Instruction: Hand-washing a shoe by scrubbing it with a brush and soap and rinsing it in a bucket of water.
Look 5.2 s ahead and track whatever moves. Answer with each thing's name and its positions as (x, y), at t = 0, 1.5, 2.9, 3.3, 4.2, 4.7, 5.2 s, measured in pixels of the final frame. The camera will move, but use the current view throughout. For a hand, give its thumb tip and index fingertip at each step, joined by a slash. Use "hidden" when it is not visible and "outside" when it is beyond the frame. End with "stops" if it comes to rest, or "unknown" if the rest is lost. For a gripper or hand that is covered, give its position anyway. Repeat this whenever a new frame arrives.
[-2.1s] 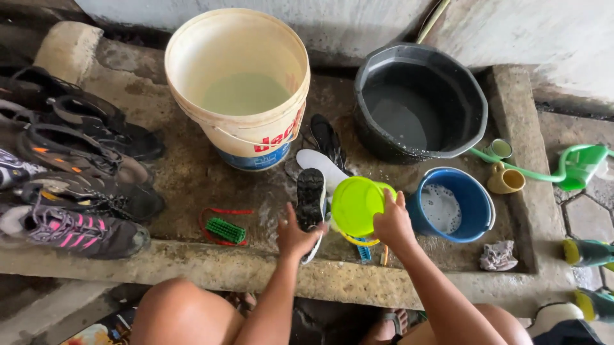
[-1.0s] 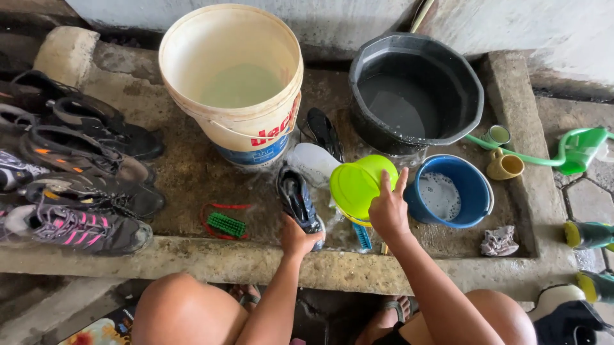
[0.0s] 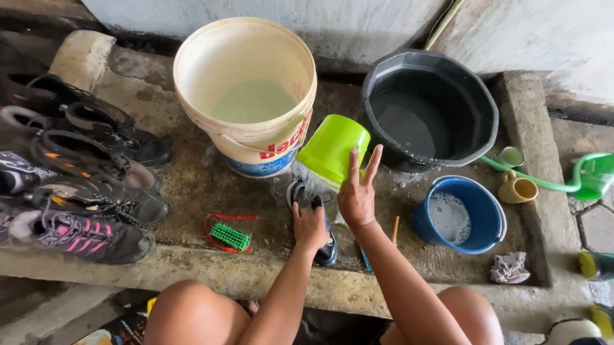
navy and orange sneaker with white sole: (313, 222) (347, 197) (334, 208) (292, 210) (296, 222) (312, 216) (308, 217)
small lime green bucket: (333, 150) (394, 209) stops
lime green and white scrub brush: hidden hidden hidden hidden (340, 216) (465, 193) (455, 186)
left hand: (332, 226)/(321, 217) (325, 201)/(317, 196) (306, 194)/(310, 195) (310, 210)/(274, 198) (309, 234)/(279, 213) (322, 232)/(288, 216) (320, 234)/(290, 214)
right hand: (353, 179)/(353, 149) (342, 222)/(375, 187) (336, 217)/(342, 204) (327, 215)/(336, 199) (335, 231)/(352, 216) (450, 198)/(469, 196) (449, 181)/(457, 179)

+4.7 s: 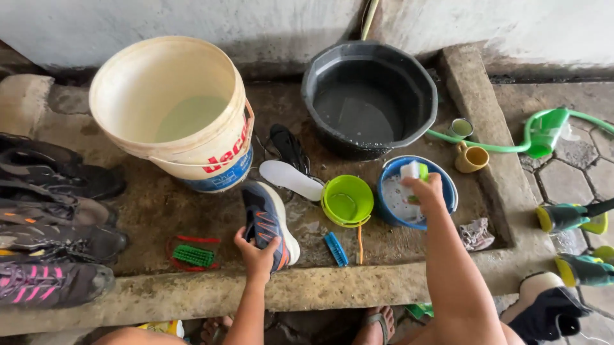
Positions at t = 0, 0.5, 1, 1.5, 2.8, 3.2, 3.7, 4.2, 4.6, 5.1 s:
navy and orange sneaker with white sole: (270, 224) (266, 226) (290, 241) (291, 262) (288, 263) (289, 261) (294, 272) (298, 266) (297, 265) (292, 269)
lime green and white scrub brush: (413, 174) (402, 170) (302, 239) (325, 223) (302, 251) (308, 242) (328, 221) (329, 210) (327, 212) (309, 224)
left hand: (281, 239)/(247, 229) (280, 241)/(249, 227) (293, 269)/(288, 229) (296, 284)/(296, 243) (293, 280)/(295, 244) (295, 281)/(299, 246) (298, 288)/(304, 255) (296, 284)/(303, 260) (294, 283)/(300, 251) (294, 281)/(299, 253)
right hand: (400, 182)/(420, 176) (393, 166)/(403, 163) (306, 254)/(298, 222) (321, 246)/(316, 217) (314, 264)/(299, 236) (321, 257)/(304, 228) (333, 238)/(317, 214) (329, 229)/(321, 199) (335, 231)/(318, 202) (320, 241)/(307, 214)

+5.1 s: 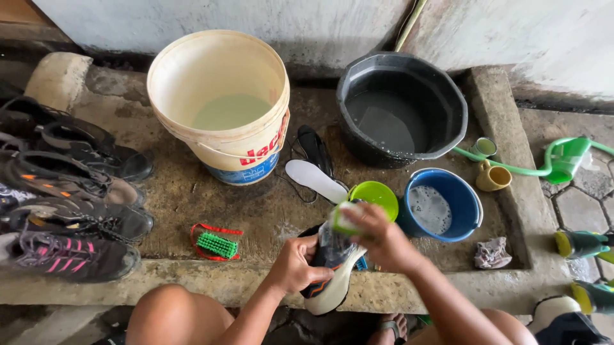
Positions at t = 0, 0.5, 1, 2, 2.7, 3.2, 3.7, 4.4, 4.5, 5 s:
navy and orange sneaker with white sole: (331, 261) (328, 257) (323, 261) (325, 252) (327, 249) (324, 258) stops
lime green and white scrub brush: (348, 219) (336, 229) (340, 245) (361, 222) (315, 265) (326, 244) (346, 226) (329, 248) (346, 233) (355, 215)
left hand: (333, 272)/(338, 246) (330, 269)/(335, 246) (316, 238)/(322, 249) (299, 223)/(313, 243) (282, 226)/(325, 240) (282, 227)/(331, 235) (280, 229)/(331, 227) (293, 225)/(297, 252) (297, 227)/(296, 254) (293, 226)/(321, 242)
right hand: (356, 237)/(348, 209) (351, 249)/(337, 221) (351, 258)/(333, 239) (363, 243)/(349, 225) (324, 270)/(308, 257) (338, 259)/(325, 238) (354, 247)/(342, 218) (337, 264)/(327, 235) (352, 252)/(340, 222) (357, 240)/(347, 212)

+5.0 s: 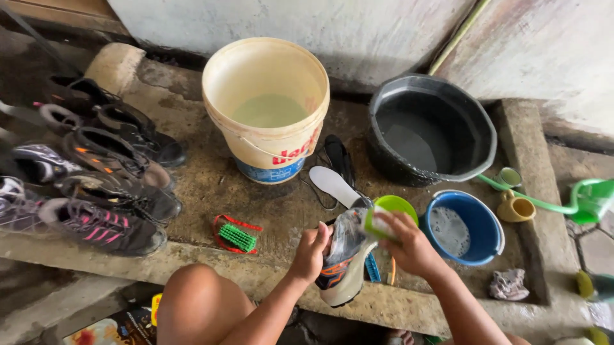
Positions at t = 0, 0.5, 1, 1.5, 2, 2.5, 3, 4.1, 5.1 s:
navy and orange sneaker with white sole: (345, 255) (348, 254) (355, 249) (349, 249) (343, 246) (340, 249) (353, 261) (340, 236) (345, 242)
lime green and white scrub brush: (380, 223) (380, 220) (410, 213) (399, 217) (363, 227) (360, 242) (397, 211) (367, 234) (389, 217)
left hand: (324, 224)/(346, 244) (323, 221)/(341, 242) (351, 255)/(349, 251) (354, 262)/(362, 233) (350, 260)/(360, 231) (349, 264)/(361, 238) (343, 272)/(353, 240) (345, 256)/(356, 228) (345, 267)/(357, 238)
right hand: (379, 247)/(373, 219) (376, 242)/(372, 216) (411, 217)/(414, 197) (384, 225)/(408, 197) (358, 241)/(364, 214) (359, 256)/(361, 227) (384, 225)/(388, 202) (362, 243)/(367, 219) (371, 236)/(378, 205)

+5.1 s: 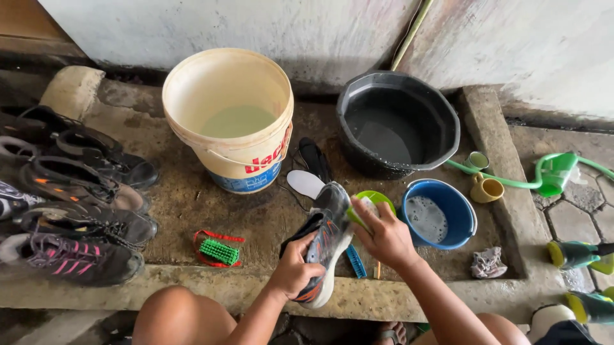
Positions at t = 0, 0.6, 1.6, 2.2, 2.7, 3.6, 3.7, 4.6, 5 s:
navy and orange sneaker with white sole: (322, 243) (320, 243) (323, 243) (323, 240) (323, 240) (305, 226) (304, 223) (287, 227) (294, 218)
lime green and white scrub brush: (363, 213) (329, 245) (355, 221) (328, 236) (328, 254) (320, 276) (325, 267) (342, 243) (337, 234)
left hand: (325, 267)/(334, 237) (324, 266)/(335, 246) (325, 272)/(339, 233) (330, 270)/(337, 231) (322, 269)/(335, 239) (291, 221)/(307, 218) (292, 221)/(310, 218) (313, 232)/(319, 235) (304, 227)/(311, 221)
right hand: (348, 234)/(351, 203) (329, 258)/(324, 226) (351, 244)/(341, 219) (337, 250)/(322, 230) (333, 268)/(319, 243) (312, 293)/(306, 265) (317, 284)/(313, 256) (344, 236)/(350, 215) (330, 243)/(336, 214)

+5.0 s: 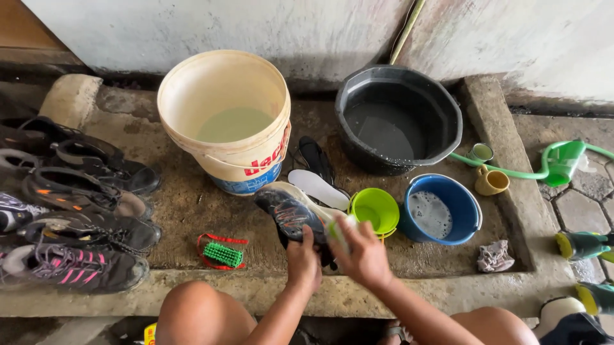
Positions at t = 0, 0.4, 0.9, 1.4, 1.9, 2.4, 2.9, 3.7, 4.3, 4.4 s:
navy and orange sneaker with white sole: (296, 218) (295, 219) (312, 208) (342, 248) (336, 248) (334, 261) (328, 259) (321, 264) (327, 249) (326, 251)
lime green and white scrub brush: (340, 233) (341, 234) (348, 214) (371, 213) (358, 211) (344, 233) (333, 250) (425, 210) (350, 225) (340, 236)
left hand: (306, 227)/(313, 220) (301, 222)/(309, 218) (335, 231)/(337, 234) (352, 274)/(351, 248) (349, 274)/(348, 252) (349, 284)/(350, 259) (343, 280)/(346, 254) (325, 310)/(321, 286) (338, 271)/(339, 251) (337, 275)/(338, 252)
right hand: (333, 243)/(338, 213) (335, 242)/(341, 216) (343, 224)/(348, 199) (369, 221)/(367, 204) (356, 222)/(358, 199) (341, 248)/(336, 221) (339, 255)/(330, 227) (429, 205)/(430, 211) (346, 247)/(346, 216) (340, 256)/(338, 224)

